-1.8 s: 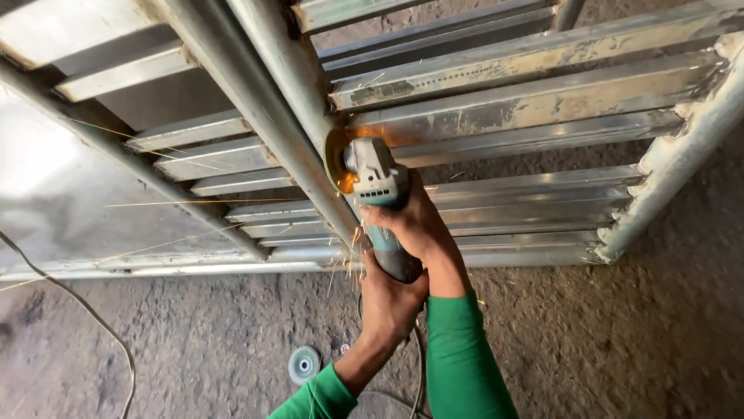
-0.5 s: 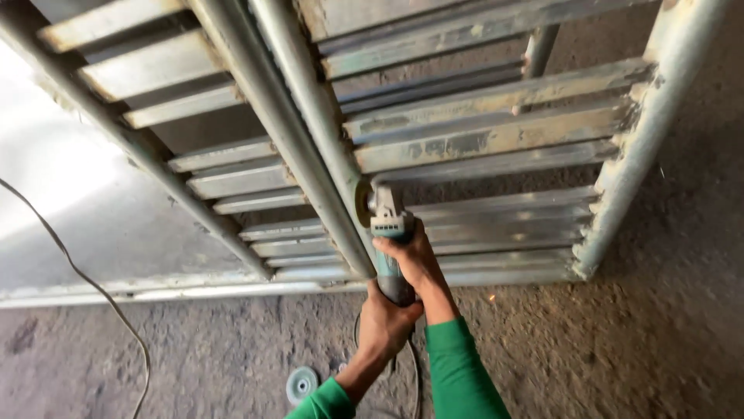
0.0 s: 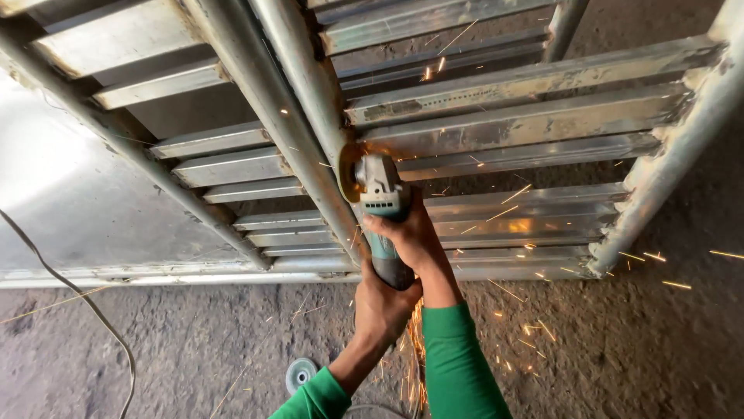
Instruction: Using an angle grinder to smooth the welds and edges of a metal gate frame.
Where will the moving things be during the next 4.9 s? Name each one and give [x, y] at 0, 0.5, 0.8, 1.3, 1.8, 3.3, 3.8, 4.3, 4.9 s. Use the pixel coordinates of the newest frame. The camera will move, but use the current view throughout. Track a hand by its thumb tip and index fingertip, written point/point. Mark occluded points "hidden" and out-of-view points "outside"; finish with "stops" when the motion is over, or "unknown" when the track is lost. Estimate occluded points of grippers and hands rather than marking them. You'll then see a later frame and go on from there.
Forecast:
teal and silver angle grinder: [381, 212] [377, 201] [381, 213] [386, 217] [379, 224] [366, 156] [362, 178] [375, 185] [373, 182]
left hand: [418, 278]/[387, 263] [420, 274]/[387, 261] [425, 278]/[391, 266] [422, 298]/[388, 280] [414, 309]/[380, 286] [403, 258]/[374, 239] [400, 252]/[376, 238] [402, 258]/[380, 237] [406, 261]/[382, 238]
right hand: [366, 220]/[386, 192] [354, 211]/[386, 179] [356, 217]/[387, 186] [358, 222]/[389, 199] [348, 228]/[390, 204] [357, 194]/[382, 163] [357, 188]/[377, 157] [355, 192]/[379, 162] [360, 190]/[384, 161]

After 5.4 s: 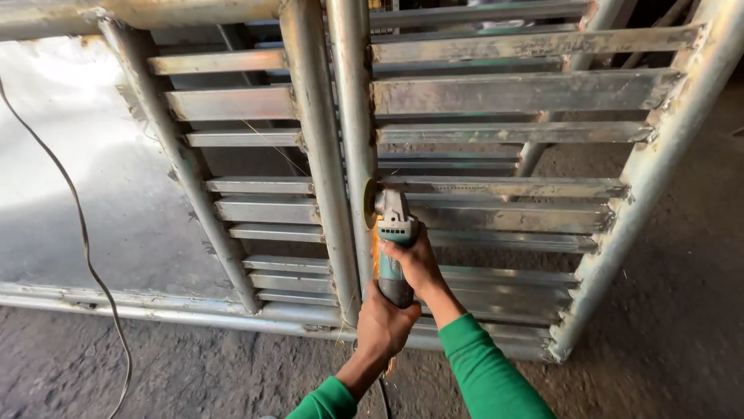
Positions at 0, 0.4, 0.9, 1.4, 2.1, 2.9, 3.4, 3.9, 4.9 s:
teal and silver angle grinder: [394, 240] [395, 238] [397, 240] [397, 242] [388, 239] [386, 238] [383, 237] [388, 241] [376, 232]
left hand: [414, 304]/[389, 288] [419, 304]/[396, 296] [424, 316]/[400, 304] [417, 308]/[391, 296] [408, 305]/[385, 289] [405, 307]/[382, 291] [408, 312]/[380, 290] [408, 314]/[380, 294] [414, 302]/[382, 284]
right hand: [381, 244]/[396, 223] [381, 244]/[396, 225] [384, 249]/[400, 232] [383, 245]/[394, 224] [368, 241]/[396, 224] [365, 237]/[395, 223] [364, 235]/[396, 224] [367, 240]/[396, 228] [377, 238]/[384, 223]

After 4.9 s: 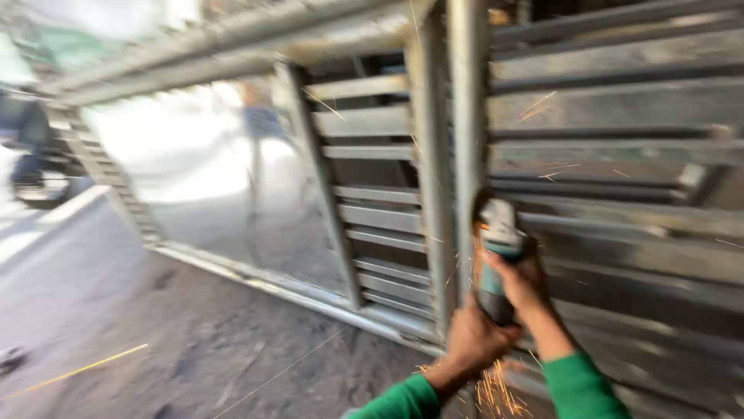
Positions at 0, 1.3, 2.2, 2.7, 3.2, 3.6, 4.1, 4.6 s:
teal and silver angle grinder: [498, 254] [514, 272] [518, 253] [517, 260] [514, 216] [519, 206] stops
left hand: [532, 335]/[497, 309] [537, 361]/[507, 332] [537, 334]/[506, 312] [547, 350]/[514, 324] [528, 291]/[503, 265] [536, 290]/[508, 270] [541, 287]/[510, 268] [544, 285]/[510, 263]
right hand: [498, 260]/[508, 246] [500, 278]/[507, 268] [488, 250]/[516, 237] [485, 261]/[521, 250] [490, 205]/[532, 193] [495, 207]/[527, 196] [498, 203]/[525, 192] [497, 197]/[526, 189]

